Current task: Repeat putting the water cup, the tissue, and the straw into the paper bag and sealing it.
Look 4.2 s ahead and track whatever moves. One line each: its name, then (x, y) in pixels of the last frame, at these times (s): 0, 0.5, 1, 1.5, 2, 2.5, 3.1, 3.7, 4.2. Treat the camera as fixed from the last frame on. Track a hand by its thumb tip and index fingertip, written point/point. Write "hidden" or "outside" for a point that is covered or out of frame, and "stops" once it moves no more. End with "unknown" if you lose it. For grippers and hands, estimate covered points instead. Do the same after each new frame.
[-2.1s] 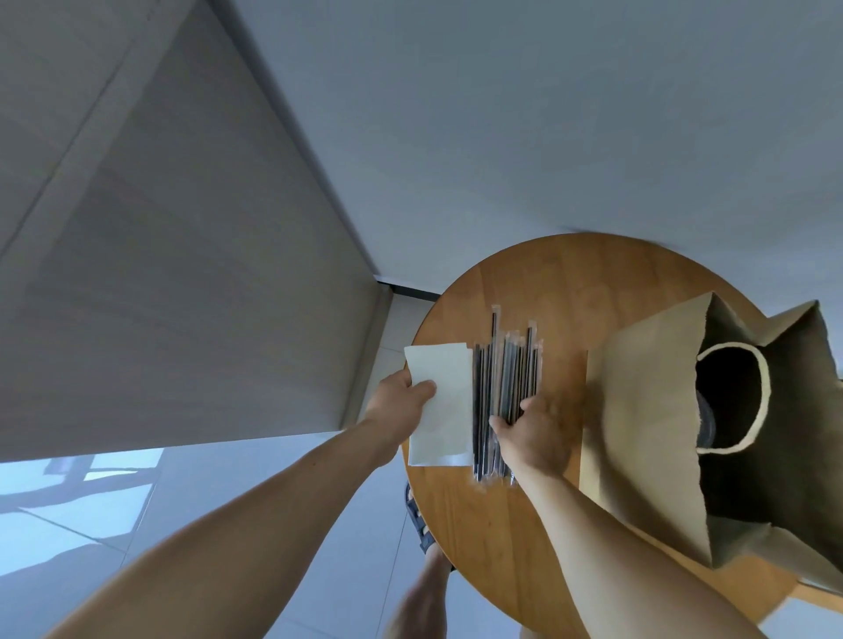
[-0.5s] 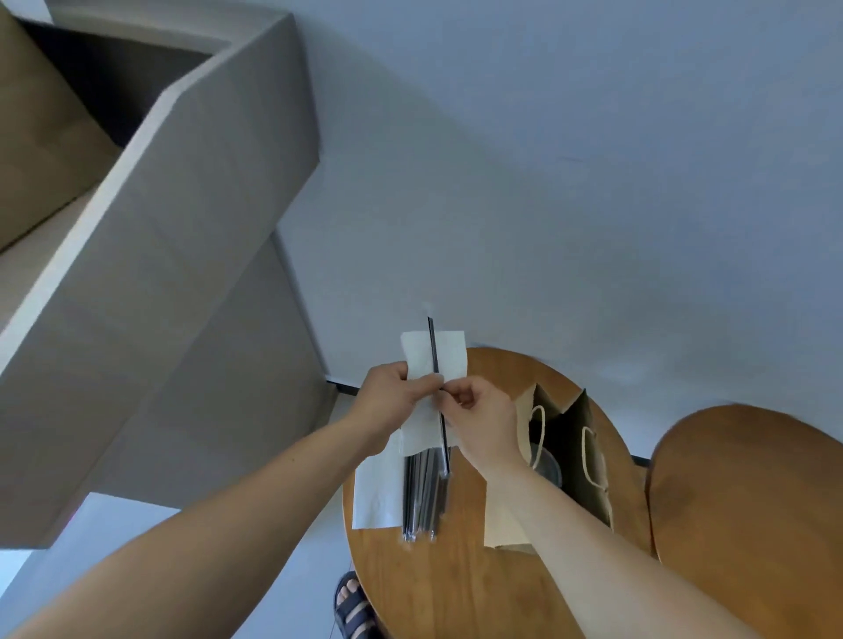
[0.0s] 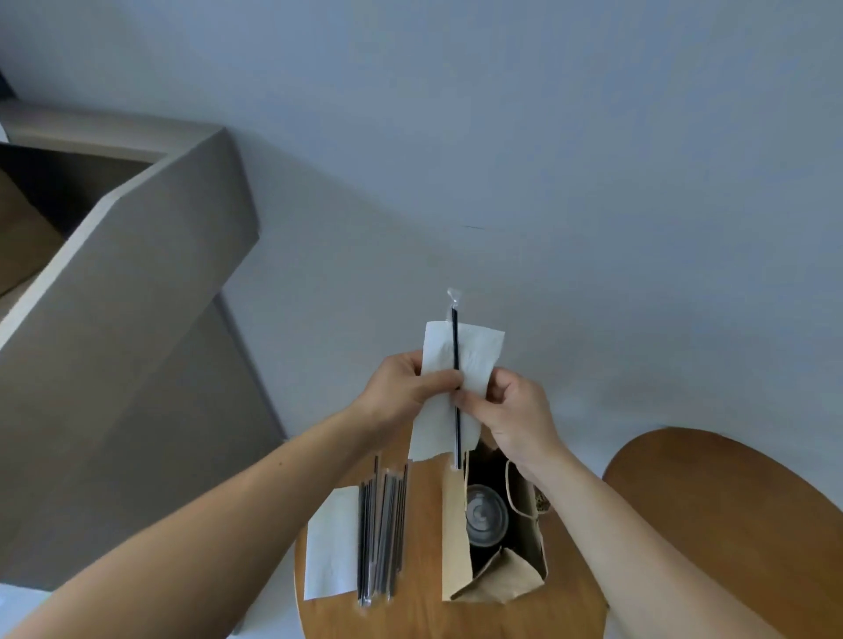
brown paper bag: (490, 534) (490, 534) (502, 535) (491, 527) (488, 517) (494, 525) (486, 524) (483, 517) (488, 530)
white tissue: (452, 387) (536, 364) (500, 440) (479, 506) (471, 517) (482, 525) hidden hidden hidden
wrapped black straw: (456, 385) (535, 364) (505, 445) (480, 497) (475, 505) (487, 510) hidden hidden hidden
left hand: (458, 374)/(459, 373) (457, 417)/(452, 398) (458, 493)/(451, 511) (447, 492)/(448, 511) (447, 502)/(447, 520) (459, 495)/(456, 508) (495, 538)/(472, 496) (488, 528)/(478, 528) (471, 518)/(469, 512)
right hand: (450, 388)/(455, 375) (528, 368)/(533, 375) (509, 435)/(503, 431) (483, 506)/(480, 502) (480, 503)/(478, 503) (481, 460)/(487, 446) (514, 470)/(514, 486) (512, 507)/(497, 496) (517, 495)/(524, 497)

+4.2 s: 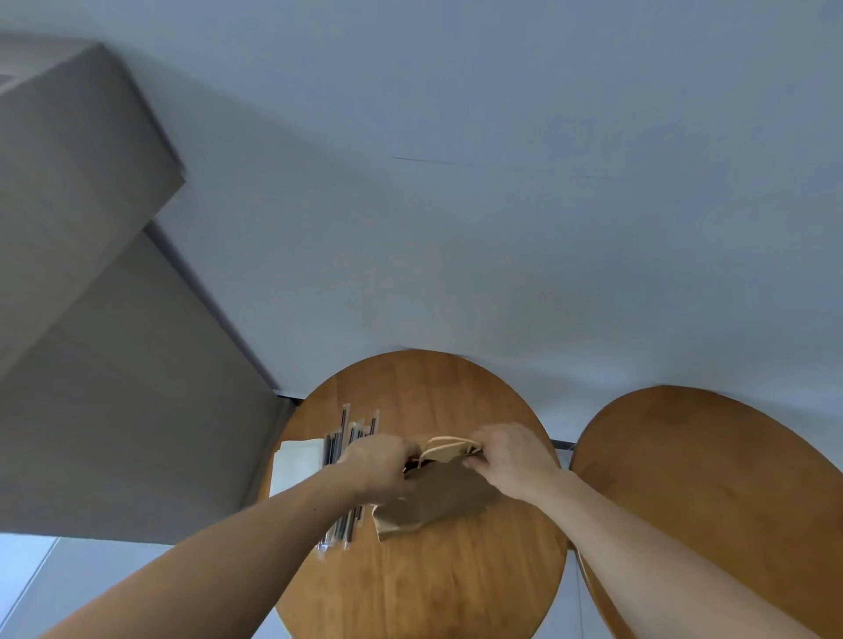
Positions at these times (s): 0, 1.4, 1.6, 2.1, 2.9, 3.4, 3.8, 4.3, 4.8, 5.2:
brown paper bag: (435, 487) (439, 479) (444, 471) (453, 460) (452, 466) (446, 480) (447, 495) (439, 499) (436, 496) (432, 492)
yellow paper clip: hidden hidden hidden hidden (500, 429) (471, 431) hidden hidden hidden hidden
left hand: (409, 476)/(408, 470) (427, 444)/(429, 447) (425, 440)/(406, 454) (426, 438)/(413, 454) (428, 442)/(409, 460) (429, 438)/(409, 458) (429, 452)/(428, 450) (436, 452)/(433, 452) (434, 453)/(428, 459) (433, 450)/(435, 455)
right hand: (461, 455)/(469, 457) (453, 446)/(458, 451) (499, 407)/(496, 420) (512, 453)/(510, 458) (497, 432)/(503, 437) (475, 427)/(472, 427) (452, 448)/(443, 441) (447, 448)/(440, 443) (443, 447)/(433, 442) (442, 447)/(449, 451)

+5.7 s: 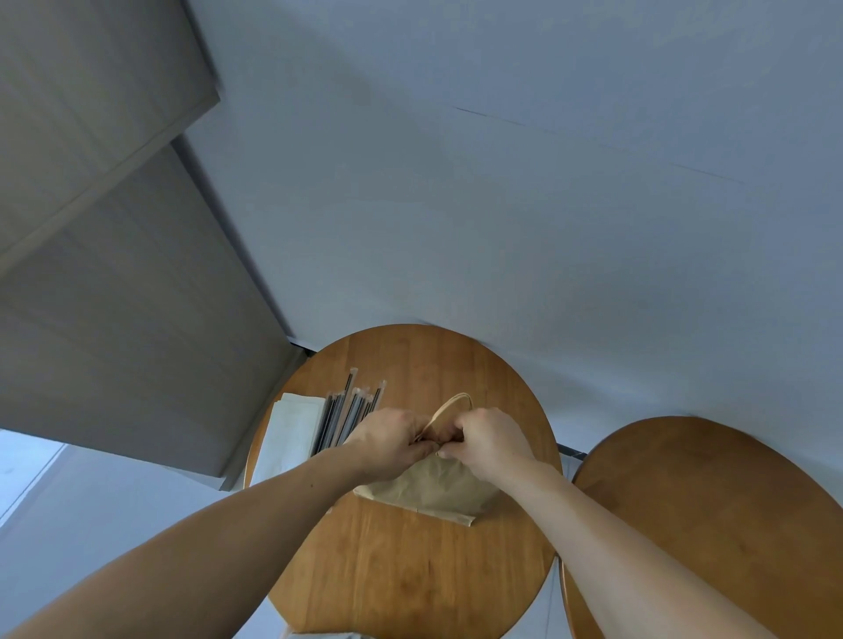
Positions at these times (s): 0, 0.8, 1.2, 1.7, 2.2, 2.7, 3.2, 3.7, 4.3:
brown paper bag: (429, 486) (428, 483) (424, 484) (376, 452) outside hidden outside outside outside
yellow paper clip: hidden (439, 453) (436, 450) (385, 369) hidden hidden outside hidden hidden
left hand: (432, 440)/(431, 447) (377, 473)/(386, 434) (371, 450)/(377, 449) (276, 406)/(281, 406) unknown
right hand: (438, 445)/(440, 443) (472, 468)/(479, 428) (489, 467)/(491, 469) (474, 389)/(475, 396) unknown

